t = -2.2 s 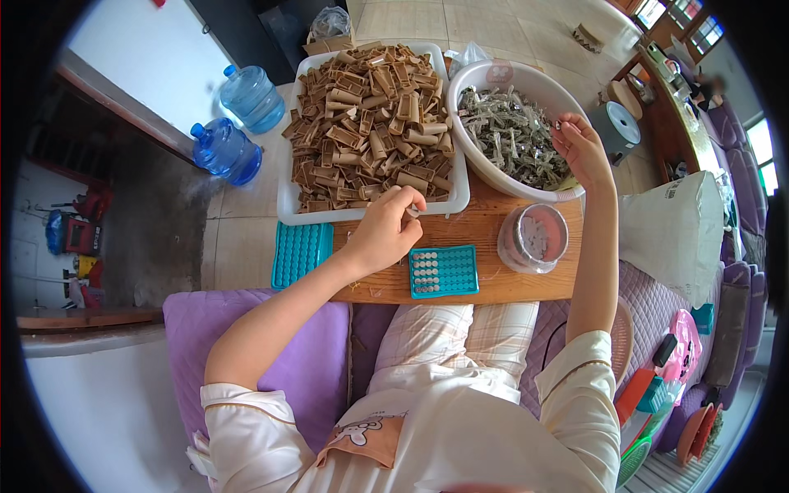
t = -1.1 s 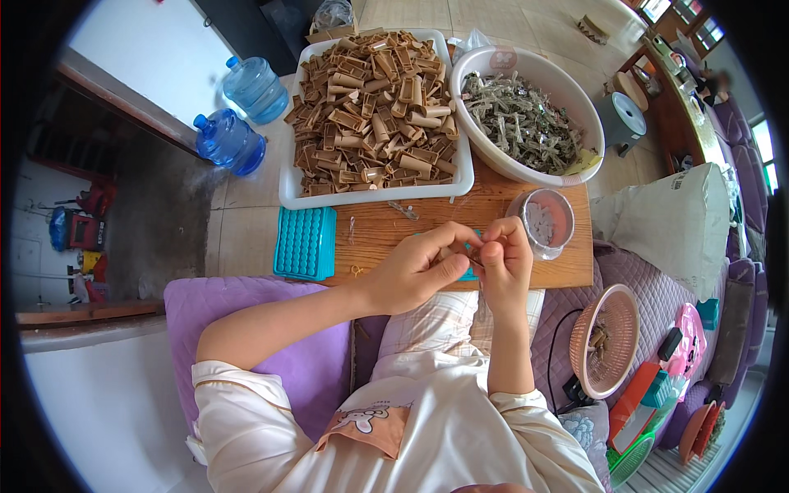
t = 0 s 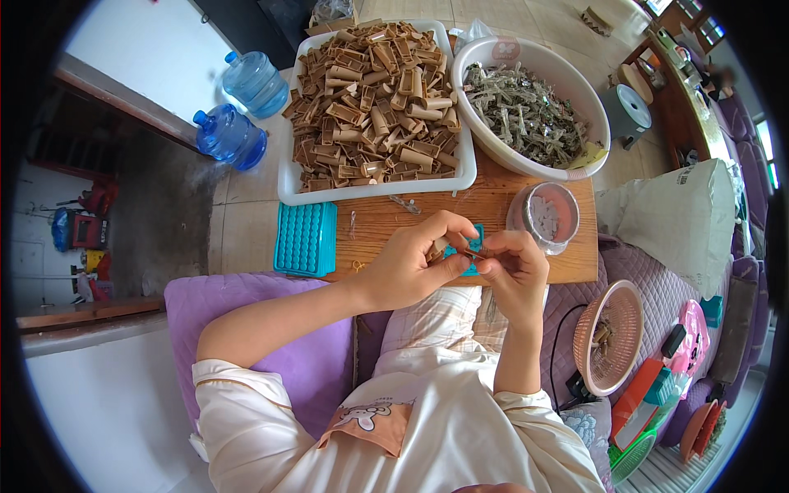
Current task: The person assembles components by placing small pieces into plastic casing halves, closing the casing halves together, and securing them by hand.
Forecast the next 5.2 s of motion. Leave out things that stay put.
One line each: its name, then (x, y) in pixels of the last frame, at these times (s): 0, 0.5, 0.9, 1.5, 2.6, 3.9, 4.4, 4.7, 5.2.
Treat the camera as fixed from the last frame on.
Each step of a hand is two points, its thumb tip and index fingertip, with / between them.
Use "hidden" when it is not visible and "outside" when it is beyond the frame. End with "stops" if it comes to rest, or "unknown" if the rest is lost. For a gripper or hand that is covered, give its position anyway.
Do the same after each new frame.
brown plastic casing half: (435, 251) (437, 234) (426, 230) (453, 232) (439, 215) (439, 208) (438, 224) (404, 239) (421, 282)
LED wire string with circuit board: (471, 254) (477, 251) (471, 254) (464, 238) (441, 225) (440, 213) (438, 225) (404, 242) (425, 277)
left hand: (466, 264)/(468, 236) (446, 250)/(458, 228) (429, 215)/(455, 212) (458, 242)/(467, 219) (440, 207)/(453, 196) (431, 193)/(447, 182) (434, 234)/(441, 216) (405, 231)/(414, 218) (427, 279)/(437, 270)
right hand: (472, 264)/(487, 245) (478, 254)/(485, 240) (478, 247)/(483, 237) (470, 245)/(475, 239) (454, 248)/(460, 244) (453, 226)/(467, 199) (428, 234)/(437, 207) (454, 243)/(464, 226) (450, 269)/(458, 260)

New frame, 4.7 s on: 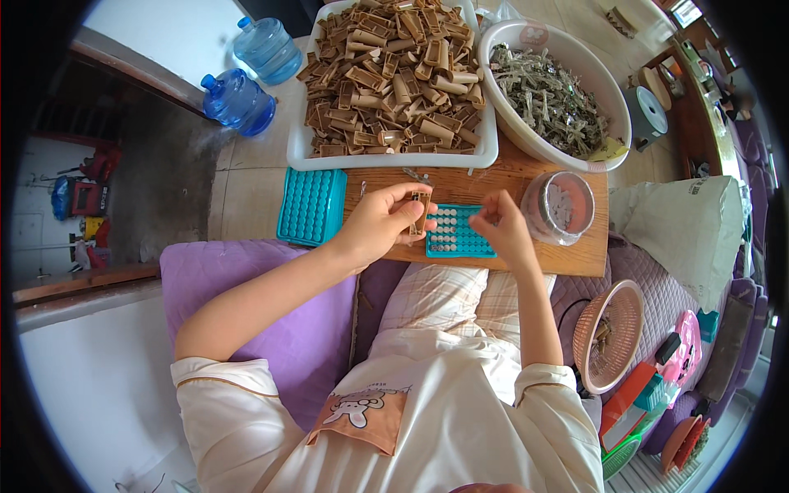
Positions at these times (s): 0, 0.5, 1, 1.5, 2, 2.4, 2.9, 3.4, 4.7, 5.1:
brown plastic casing half: (418, 213) (432, 260) (435, 267) (427, 265) (428, 265) (429, 265) (424, 264) (427, 264) (427, 253) (436, 265)
LED wire string with circuit board: (418, 216) (436, 255) (439, 261) (430, 258) (432, 257) (433, 256) (427, 257) (431, 255) hidden hidden
left hand: (421, 205)/(430, 192) (439, 257)/(450, 248) (440, 266)/(449, 256) (433, 258)/(446, 253) unknown
right hand: (467, 222)/(479, 205) (459, 249)/(468, 240) (466, 260)/(476, 253) (466, 252)/(473, 244) (459, 239)/(464, 225) (467, 250)/(473, 241) (453, 257)/(453, 250) (459, 230)/(472, 219) (441, 264)/(446, 252) (451, 259)/(431, 224)

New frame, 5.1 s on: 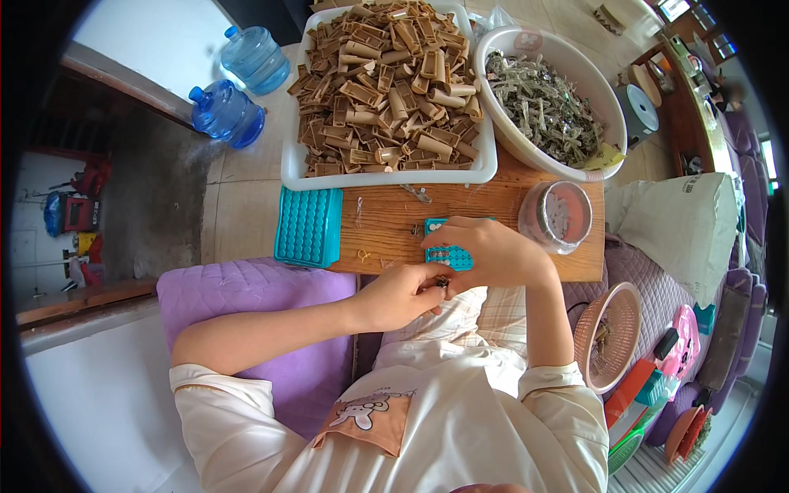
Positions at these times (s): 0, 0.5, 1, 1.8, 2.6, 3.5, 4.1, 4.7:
brown plastic casing half: (440, 283) (442, 269) (436, 269) (439, 249) (438, 225) (434, 214) stops
brown plastic casing half: hidden hidden hidden (498, 205) (452, 231) (445, 216) (446, 215) (442, 221)
left hand: (443, 292)/(456, 279) (446, 278)/(454, 265) (443, 279)/(450, 268) (432, 232)/(452, 228) (441, 233)/(452, 211) (437, 227)/(444, 200) stops
right hand: (455, 278)/(434, 244) (397, 157)/(388, 151) (380, 146)/(388, 137) (495, 217)/(497, 201) (451, 251)/(455, 227) (434, 233)/(446, 216) (434, 233)/(447, 216) (436, 239)/(448, 224)

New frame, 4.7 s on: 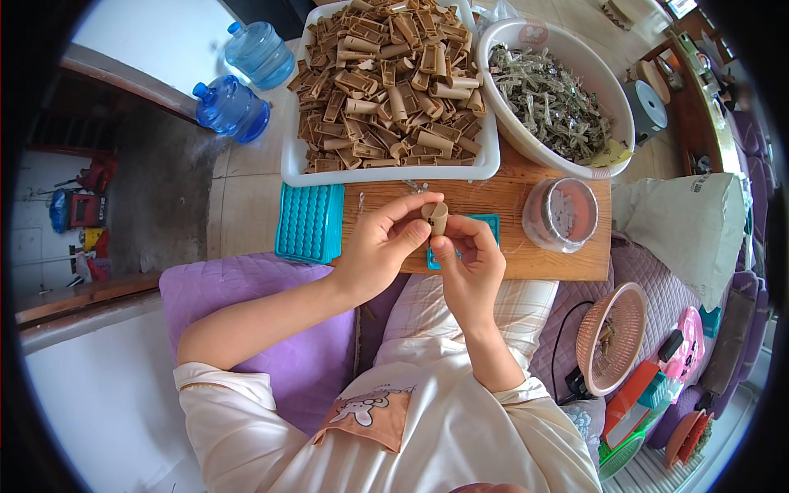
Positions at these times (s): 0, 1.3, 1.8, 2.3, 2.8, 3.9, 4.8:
brown plastic casing half: (428, 216) (429, 255) (440, 282) (435, 290) (435, 247) (461, 279) (443, 338)
brown plastic casing half: (439, 218) (430, 264) (447, 283) (440, 294) (443, 247) (468, 278) (442, 346)
left hand: (428, 224)/(439, 197) (442, 284)/(442, 239) (447, 308)/(450, 259) (446, 319)/(442, 270) (434, 228)/(454, 235) (450, 294)/(470, 280) (435, 400)/(478, 268)
right hand: (433, 237)/(445, 221) (398, 263)/(404, 252) (430, 268)/(438, 251) (400, 291)/(407, 275) (462, 245)/(425, 274) (475, 300)/(426, 271) (429, 370)/(421, 313)

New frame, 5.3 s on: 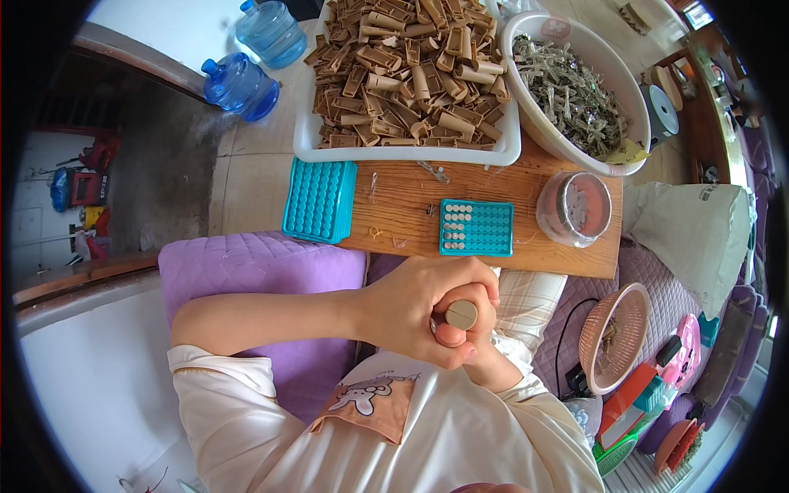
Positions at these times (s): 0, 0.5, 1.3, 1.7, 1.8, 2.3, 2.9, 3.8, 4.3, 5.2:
brown plastic casing half: (462, 311) (461, 262) (442, 222) (437, 231) (438, 233) (434, 242) (443, 239) (449, 265) (447, 264) (438, 248)
LED wire string with circuit board: hidden (445, 316) (428, 262) (435, 275) (427, 273) (424, 277) (436, 293) (428, 313) (427, 314) (420, 299)
brown plastic casing half: (461, 319) (466, 265) (449, 224) (444, 232) (444, 234) (440, 244) (448, 241) (455, 268) (452, 265) (443, 249)
left hand: (469, 356)/(495, 291) (467, 292)/(475, 211) (447, 211)/(460, 210) (443, 211)/(454, 216) (444, 213)/(455, 216) (445, 221)/(457, 228) (441, 214)/(458, 233) (457, 238)/(473, 252) (451, 238)/(466, 251) (435, 220)/(455, 237)
right hand: (444, 346)/(441, 294) (517, 282)/(473, 211) (580, 200)/(581, 192) (560, 188)/(560, 186) (567, 190)/(568, 186) (594, 193)/(594, 191) (471, 227)/(480, 226) (472, 254)/(482, 249) (465, 258)/(475, 252) (460, 232)/(463, 231)

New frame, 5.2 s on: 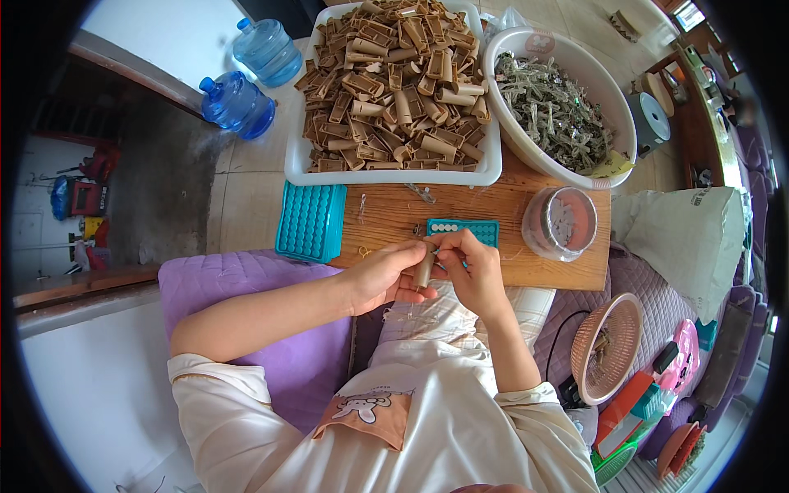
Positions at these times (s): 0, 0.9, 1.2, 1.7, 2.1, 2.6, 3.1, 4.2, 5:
brown plastic casing half: hidden hidden hidden hidden (459, 88) (456, 159) (466, 166) (470, 197) (459, 173)
small switch piece: hidden hidden hidden hidden hidden (439, 163) (453, 171) hidden hidden
left hand: (418, 240)/(439, 255) (394, 256)/(405, 238) (402, 249)/(411, 238) (408, 240)/(411, 234) (430, 227)/(437, 222) (444, 171)/(430, 152) (450, 175)/(436, 160) (475, 207)/(482, 197) (443, 152)/(471, 153)
right hand: (442, 251)/(445, 250) (640, 314)/(643, 317) (584, 214)/(585, 197) (420, 96)/(403, 81) (464, 81)/(462, 73) (461, 171)/(446, 161) (469, 178)/(448, 178) (476, 200)/(455, 210) (478, 206)/(488, 173)

